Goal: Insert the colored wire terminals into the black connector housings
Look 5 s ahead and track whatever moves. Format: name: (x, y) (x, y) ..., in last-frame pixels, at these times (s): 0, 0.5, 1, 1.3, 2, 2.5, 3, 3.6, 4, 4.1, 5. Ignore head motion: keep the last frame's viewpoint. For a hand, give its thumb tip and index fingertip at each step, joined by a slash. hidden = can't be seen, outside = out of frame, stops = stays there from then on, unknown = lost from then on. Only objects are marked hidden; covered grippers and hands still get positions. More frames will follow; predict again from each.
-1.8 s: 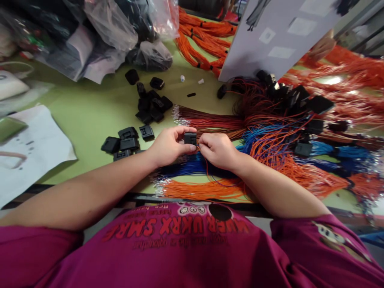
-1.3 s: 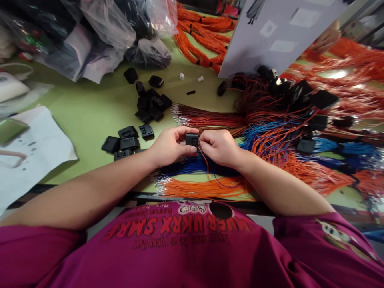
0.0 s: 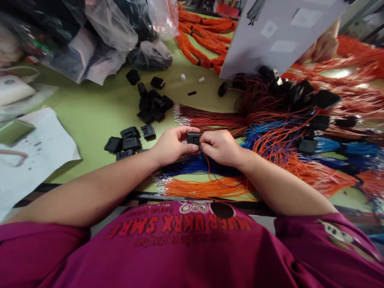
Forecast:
brown wire with terminal: hidden hidden hidden (223, 120) (206, 130) (205, 133) (201, 133) stops
left hand: (200, 150)/(199, 132) (199, 149)/(197, 131) (196, 151)/(195, 135) (195, 145)/(195, 133) (197, 136)/(200, 124) (197, 137)/(198, 125) (199, 139)/(197, 127) (198, 142)/(197, 128) stops
right hand: (203, 144)/(203, 149) (203, 143)/(203, 148) (225, 125)/(221, 127) (227, 124)/(221, 125) (206, 129)/(202, 133) (207, 134)/(207, 140) (204, 134)/(202, 139) (203, 136)/(203, 141) stops

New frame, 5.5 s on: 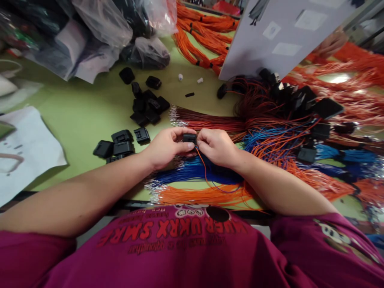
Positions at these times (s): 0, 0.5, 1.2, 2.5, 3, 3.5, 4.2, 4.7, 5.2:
red wire with terminal: hidden hidden hidden (217, 117) (232, 111) (204, 134) (205, 136) (201, 139) (200, 139)
right hand: (199, 142)/(199, 147) (199, 143)/(199, 148) (208, 130)/(203, 133) (222, 124)/(214, 121) (237, 114)/(233, 118) (207, 136)/(206, 141) (210, 139)/(209, 146) (203, 142)/(203, 149) (204, 141)/(202, 145)

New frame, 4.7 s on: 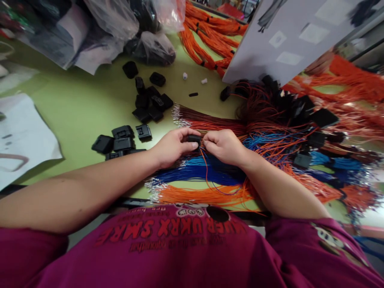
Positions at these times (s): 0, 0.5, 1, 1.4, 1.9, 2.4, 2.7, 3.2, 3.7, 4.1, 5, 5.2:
dark brown wire with terminal: hidden hidden hidden hidden (207, 113) (210, 112) (210, 119) (207, 136) (205, 137) (206, 137) (205, 141) (205, 140)
right hand: (206, 142)/(205, 149) (206, 141)/(204, 146) (204, 141)/(204, 147) (202, 140)/(203, 147) (210, 118)/(207, 117) (215, 115)/(212, 115) (211, 123)/(207, 120) (211, 137)/(206, 140) (209, 140)/(209, 142) (210, 138)/(211, 141) (207, 143)/(206, 146) (209, 142)/(206, 145)

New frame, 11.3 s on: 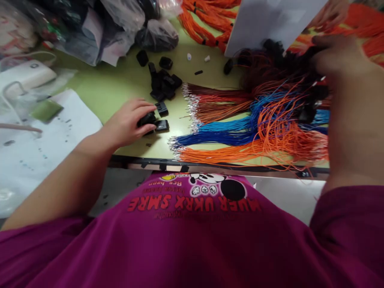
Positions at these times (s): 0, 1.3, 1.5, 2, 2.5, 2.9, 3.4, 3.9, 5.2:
black connector housing: (161, 126) (151, 126) (149, 126) (158, 141) (183, 148) (182, 149) (186, 152) (185, 152) (181, 152)
orange wire with terminal: hidden hidden (204, 159) (184, 161) (197, 151) (195, 152) (194, 156) (194, 155) (189, 165)
left hand: (154, 124)/(155, 108) (147, 134)/(148, 116) (145, 132)/(148, 118) (156, 134)/(162, 137) (184, 152)/(188, 139) (183, 152)/(187, 139) (187, 157)/(187, 143) (188, 157)/(187, 143) (184, 157)/(183, 144)
right hand: (309, 49)/(310, 66) (216, 156)/(214, 159) (207, 160)/(207, 162) (190, 165)/(185, 170) (200, 151)/(196, 156) (197, 154)/(202, 160) (194, 160)/(201, 164) (194, 158)/(196, 161) (209, 143)/(206, 145)

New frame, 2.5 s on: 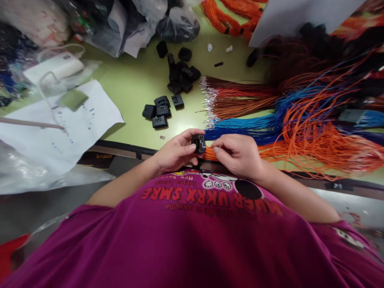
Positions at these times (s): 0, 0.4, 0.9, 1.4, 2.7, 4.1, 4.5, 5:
orange wire with terminal: (212, 147) (210, 148) (208, 152) (208, 152) (203, 161) (204, 161) hidden hidden
blue wire with terminal: hidden hidden hidden hidden (223, 137) (212, 148) (213, 148) (209, 151)
left hand: (199, 147)/(203, 134) (198, 147)/(202, 135) (201, 152)/(202, 139) (202, 153)/(202, 139) (198, 153)/(198, 139) (199, 149)/(202, 137) (201, 152)/(201, 138) (204, 154)/(202, 141)
right hand: (216, 148)/(211, 153) (213, 151)/(216, 157) (208, 157)/(215, 162) (208, 155)/(209, 158) (225, 140)/(221, 142) (216, 151)/(215, 154) (215, 151)/(218, 159) (210, 153)/(216, 163)

